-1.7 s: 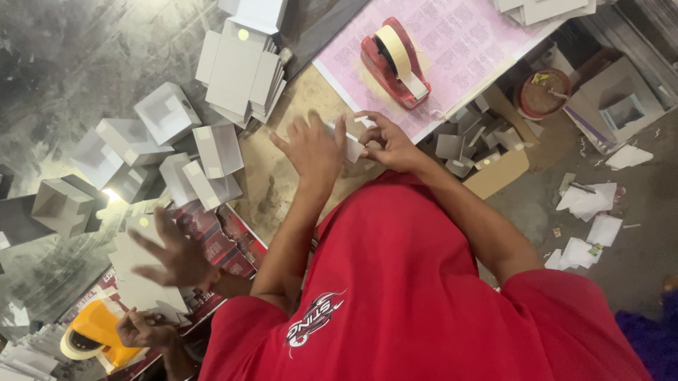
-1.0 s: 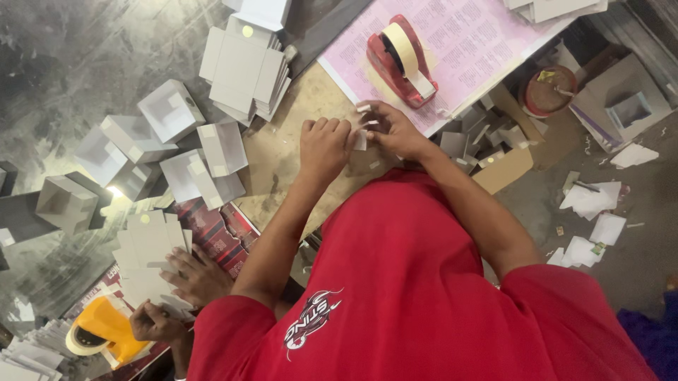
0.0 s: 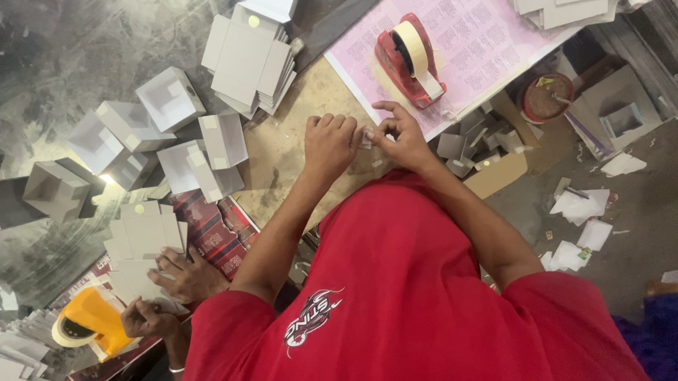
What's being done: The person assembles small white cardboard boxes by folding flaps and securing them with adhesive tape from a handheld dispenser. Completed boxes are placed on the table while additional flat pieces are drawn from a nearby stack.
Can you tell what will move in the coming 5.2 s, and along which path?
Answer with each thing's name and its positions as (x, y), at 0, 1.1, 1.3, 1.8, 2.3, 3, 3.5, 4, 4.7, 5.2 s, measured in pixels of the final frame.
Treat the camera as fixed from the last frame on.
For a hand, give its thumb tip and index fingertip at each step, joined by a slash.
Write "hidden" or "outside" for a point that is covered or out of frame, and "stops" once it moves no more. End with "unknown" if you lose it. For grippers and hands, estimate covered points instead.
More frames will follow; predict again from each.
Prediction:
small white cardboard box: (364, 138) (369, 150) (437, 166) hidden hidden hidden hidden hidden hidden hidden
white cardboard box blank with yellow dot: (245, 57) (245, 57) (245, 57) (245, 57) (243, 53) (240, 66) (351, 138) (329, 113) (348, 133) (347, 124)
left hand: (361, 126)/(352, 131) (350, 123)/(349, 106) (317, 101)/(302, 81) (264, 106)/(212, 49) (255, 97)/(196, 44) (249, 103)/(235, 75) (295, 166)/(341, 158) (315, 119)/(301, 99) (319, 120)/(320, 108) (327, 126)/(322, 110)
right hand: (369, 135)/(373, 107) (393, 168)/(392, 163) (461, 189)/(461, 183) (448, 178)/(451, 154) (447, 168)/(450, 144) (416, 147)/(413, 128) (382, 125)/(378, 104) (373, 133)/(366, 105) (393, 119)/(379, 84) (372, 118)/(368, 94)

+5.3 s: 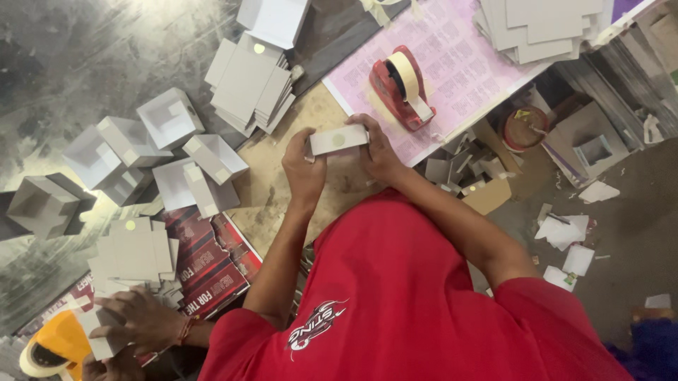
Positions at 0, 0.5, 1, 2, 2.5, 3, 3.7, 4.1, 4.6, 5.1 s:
left hand: (319, 148)/(310, 128) (322, 138)/(316, 124) (319, 140)/(325, 121) (345, 152)/(331, 125) (343, 152)/(332, 126) (344, 153)/(333, 128) (343, 152)/(331, 128) (343, 150)/(330, 127) (338, 154)/(326, 129) (339, 153)/(327, 129)
right hand: (361, 140)/(356, 118) (349, 133)/(349, 115) (348, 139)/(336, 110) (332, 146)/(335, 127) (371, 155)/(369, 127) (414, 107)/(412, 112) (431, 117)/(436, 109) (458, 130)/(464, 127) (408, 112)/(422, 75) (414, 118)/(431, 92)

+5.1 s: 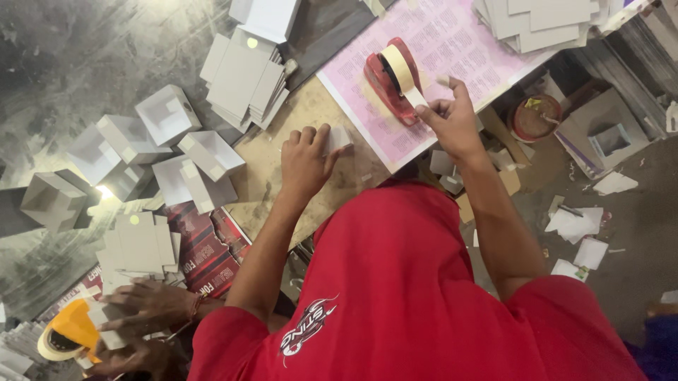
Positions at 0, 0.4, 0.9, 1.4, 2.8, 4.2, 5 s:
left hand: (339, 150)/(326, 124) (341, 151)/(327, 126) (343, 151)/(328, 127) (340, 152)/(327, 126) (346, 153)/(328, 126) (341, 130)/(334, 135) (345, 130)/(338, 135)
right hand: (419, 110)/(438, 82) (425, 125)/(448, 97) (480, 130)/(496, 107) (371, 130)/(380, 75) (342, 134)/(336, 108) (348, 145)/(343, 112) (363, 145)/(369, 116)

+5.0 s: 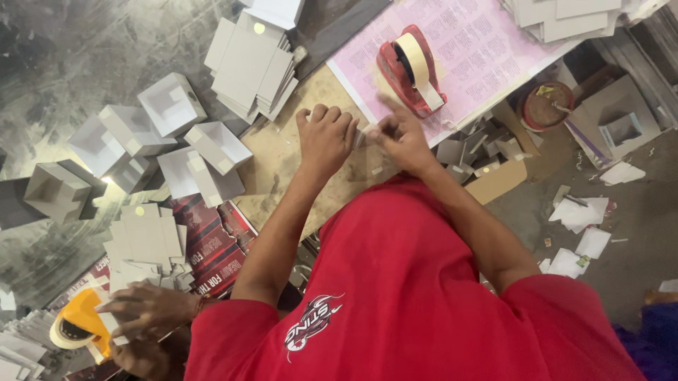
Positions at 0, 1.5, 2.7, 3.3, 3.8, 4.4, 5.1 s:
left hand: (356, 120)/(348, 125) (353, 114)/(344, 122) (358, 144)/(349, 116) (358, 144)/(351, 119) (356, 145)/(350, 120) stops
right hand: (374, 136)/(380, 105) (361, 137)/(355, 129) (375, 143)/(368, 120) (430, 84)/(429, 88) (440, 103)/(452, 86) (459, 113)/(468, 106) (425, 97)/(424, 100)

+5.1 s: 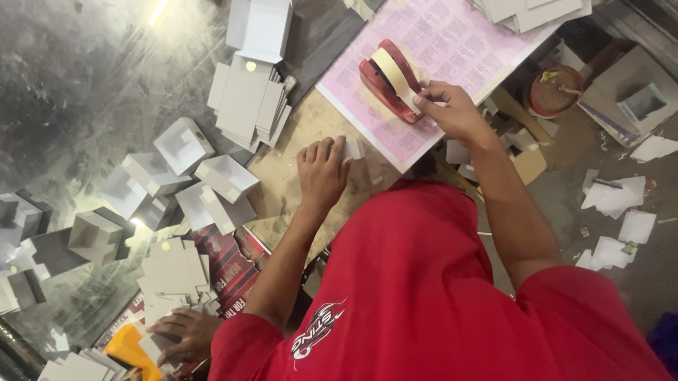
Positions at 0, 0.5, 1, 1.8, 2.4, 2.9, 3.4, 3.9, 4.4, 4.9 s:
left hand: (351, 158)/(341, 136) (351, 156)/(342, 135) (352, 158)/(343, 136) (352, 156)/(342, 133) (358, 156)/(344, 132) (361, 157)/(342, 133) (356, 151)/(336, 128) (340, 146)/(311, 133) (359, 161)/(358, 144) (359, 160)/(360, 146)
right hand: (416, 103)/(416, 105) (427, 111)/(427, 114) (457, 119)/(463, 114) (374, 149)/(372, 102) (360, 145)/(346, 101) (353, 143)/(351, 104) (371, 148)/(381, 107) (369, 181)/(363, 161) (371, 157)/(360, 149) (375, 149)/(372, 125)

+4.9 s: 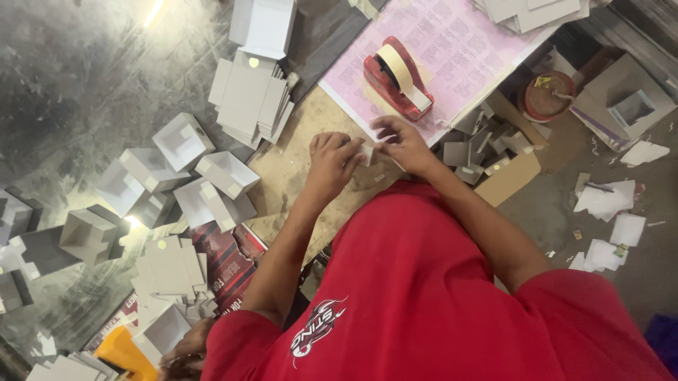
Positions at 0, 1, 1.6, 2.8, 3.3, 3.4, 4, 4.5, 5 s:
white cardboard box blank with yellow dot: (363, 153) (367, 154) (360, 154) (355, 155) (358, 158) (360, 160) (512, 135) (502, 122) (502, 122)
left hand: (362, 157)/(362, 143) (360, 156)/(364, 143) (349, 151)/(358, 141) (347, 150)/(354, 142) (349, 155)/(357, 139) (343, 151)/(347, 139) (272, 121)/(263, 112) (271, 120)/(283, 78) (278, 121)/(277, 95)
right hand: (376, 147)/(373, 124) (373, 162)/(375, 138) (361, 162)/(363, 161) (362, 144)/(365, 162) (367, 162)/(368, 166) (378, 164)/(382, 168) (488, 164)/(500, 153) (453, 184)/(463, 171) (459, 188)/(467, 180)

